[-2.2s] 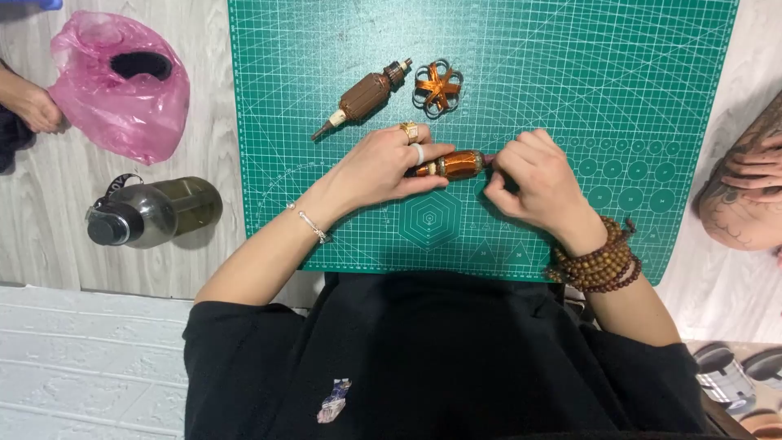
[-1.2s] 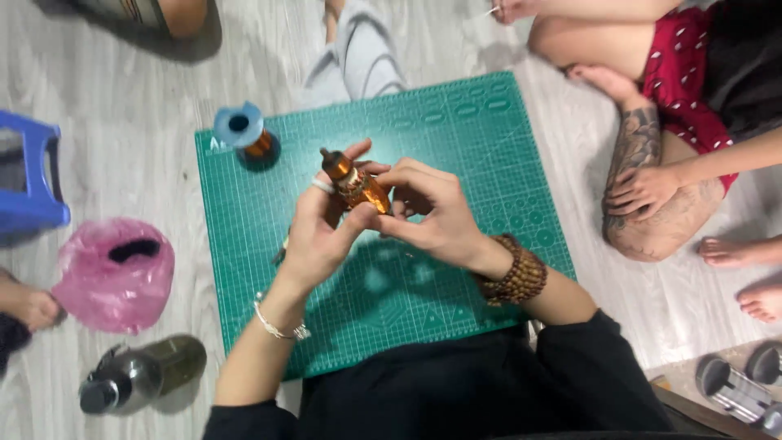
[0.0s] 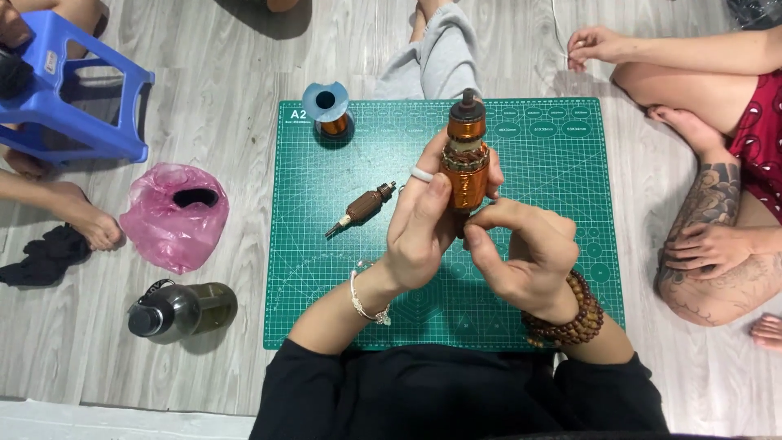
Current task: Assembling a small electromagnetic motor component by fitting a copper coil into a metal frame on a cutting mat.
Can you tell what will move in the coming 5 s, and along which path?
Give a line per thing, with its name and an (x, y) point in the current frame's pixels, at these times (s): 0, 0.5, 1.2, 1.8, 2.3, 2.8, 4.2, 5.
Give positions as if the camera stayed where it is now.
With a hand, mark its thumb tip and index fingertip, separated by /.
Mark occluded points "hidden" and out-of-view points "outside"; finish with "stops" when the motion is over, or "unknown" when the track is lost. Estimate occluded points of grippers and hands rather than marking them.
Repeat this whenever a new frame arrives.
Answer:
copper-wound motor rotor: (466, 169) (490, 181) (501, 186) (494, 176) (491, 167) (494, 160) (498, 160) (467, 147)
left hand: (439, 181)/(477, 117) (485, 206)/(488, 129) (504, 209)/(500, 141) (495, 201)/(492, 133) (494, 191)/(491, 128) (494, 181)/(494, 123) (501, 185)/(494, 130) (468, 162)/(451, 104)
right hand: (473, 221)/(470, 217) (503, 199)/(511, 192) (506, 191)/(515, 191) (496, 189)/(507, 189) (500, 192)/(518, 178) (498, 185)/(515, 166) (505, 171)/(504, 166) (496, 190)/(488, 191)

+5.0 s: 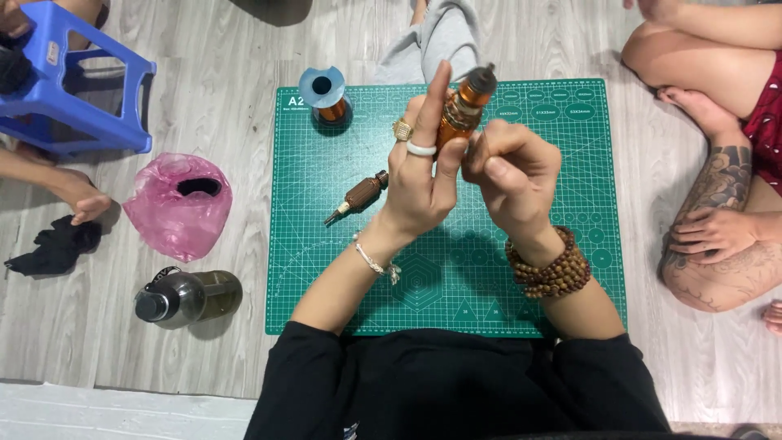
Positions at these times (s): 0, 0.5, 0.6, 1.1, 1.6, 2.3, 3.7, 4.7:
copper-wound motor rotor: (461, 117) (461, 120) (460, 120) (470, 121) (413, 86) (446, 125) (431, 186) (344, 150)
left hand: (463, 134)/(443, 70) (460, 135)/(450, 69) (461, 136)/(452, 71) (471, 142)/(466, 86) (410, 103)/(400, 43) (460, 152)/(425, 84) (446, 208)/(438, 169) (355, 166)/(345, 129)
right hand: (492, 162)/(484, 164) (474, 177)/(471, 191) (468, 186)/(473, 200) (497, 134)/(481, 154) (419, 225)/(413, 226) (503, 171)/(486, 156) (459, 206)/(456, 205) (484, 204)/(481, 203)

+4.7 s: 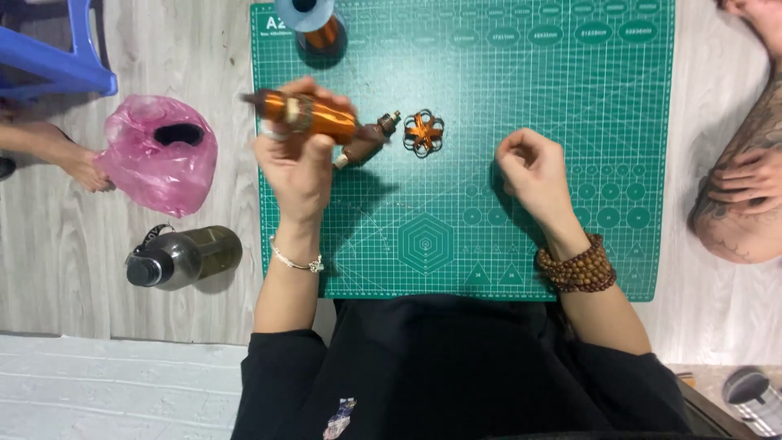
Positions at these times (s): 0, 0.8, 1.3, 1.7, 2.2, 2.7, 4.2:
copper-wound motor rotor: (313, 116) (411, 150) (414, 151) (416, 152) (424, 161) (435, 169) (424, 156)
left hand: (330, 140)/(311, 83) (426, 175)/(422, 123) (419, 183)/(423, 127) (422, 184)/(423, 129) (445, 199)/(431, 139) (449, 203)/(445, 141) (434, 181)/(422, 141)
right hand: (501, 157)/(497, 157) (441, 177)/(442, 177) (443, 186)/(448, 181) (443, 186)/(448, 181) (441, 172)/(444, 169) (446, 172)/(452, 172) (470, 187)/(463, 192)

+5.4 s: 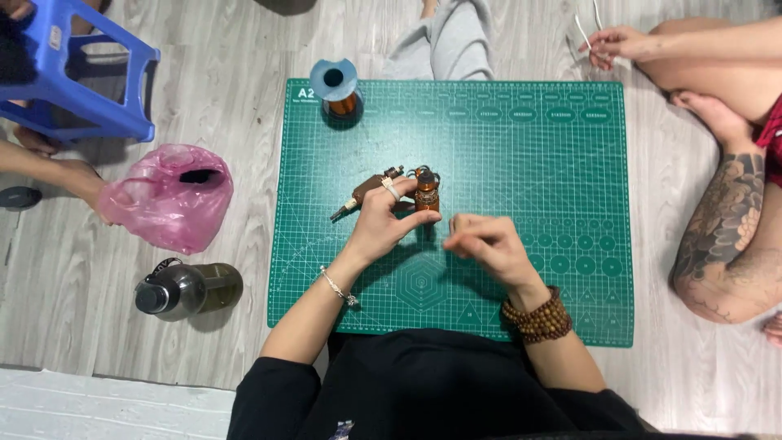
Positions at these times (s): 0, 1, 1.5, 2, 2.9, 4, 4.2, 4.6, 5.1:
copper-wound motor rotor: (426, 198) (413, 187) (396, 173) (397, 176) (423, 192) (433, 208) (435, 210) (431, 206) (430, 207)
left hand: (434, 216)/(428, 186) (423, 196)/(418, 175) (403, 176)/(398, 157) (410, 185)/(402, 159) (437, 205)/(424, 178) (444, 217)/(439, 187) (445, 218)/(440, 189) (443, 214)/(433, 185) (441, 219)/(432, 187)
right hand: (459, 237)/(447, 246) (480, 244)/(455, 235) (476, 271)/(466, 281) (504, 233)/(476, 242) (434, 225)/(428, 216) (443, 217)/(435, 217) (442, 217)/(433, 214) (438, 216)/(439, 212) (435, 218)/(434, 215)

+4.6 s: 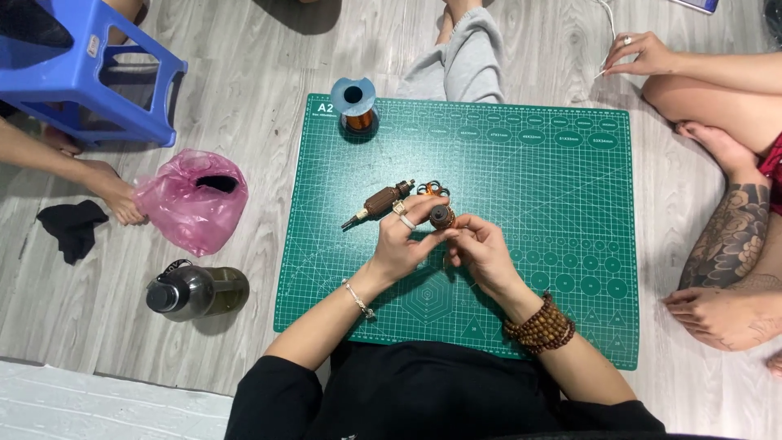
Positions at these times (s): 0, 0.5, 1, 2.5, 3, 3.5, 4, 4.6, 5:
copper-wound motor rotor: (444, 221) (442, 222) (440, 222) (396, 196) (366, 184) (339, 175) (376, 186) (414, 201) (424, 204)
left hand: (456, 229)/(448, 200) (454, 233)/(446, 203) (455, 230)/(445, 203) (407, 205)/(397, 179) (366, 186)/(364, 164) (333, 177)/(331, 155) (381, 182)/(379, 176) (417, 194)/(415, 177) (432, 207)/(427, 186)
right hand: (449, 232)/(450, 228) (446, 234)/(445, 231) (443, 229)/(449, 237) (471, 234)/(466, 236) (482, 229)/(477, 231) (501, 219)/(497, 224) (510, 206)/(504, 205) (470, 219)/(461, 209) (455, 232)/(440, 227)

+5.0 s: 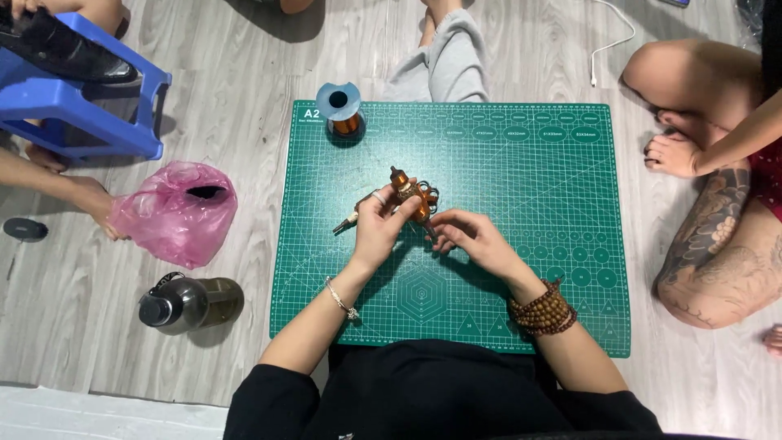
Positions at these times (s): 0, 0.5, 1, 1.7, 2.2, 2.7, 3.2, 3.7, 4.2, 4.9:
copper-wound motor rotor: (412, 199) (412, 201) (431, 208) (471, 197) (455, 197) (447, 204) (442, 208) (445, 210) (441, 202) (439, 203)
left hand: (420, 202)/(414, 181) (425, 205)/(419, 183) (440, 212)/(434, 197) (445, 257)/(455, 242) (442, 214)/(439, 204) (440, 215)/(436, 215) (434, 222)/(428, 222) (431, 216)/(429, 215) stops
right hand: (444, 225)/(429, 221) (439, 235)/(427, 222) (437, 225)/(429, 220) (478, 200)/(451, 196) (443, 225)/(441, 192) (437, 226)/(441, 196) (437, 231)/(439, 201) (436, 229)/(443, 198) (440, 224)/(440, 192) (437, 223)/(444, 191)

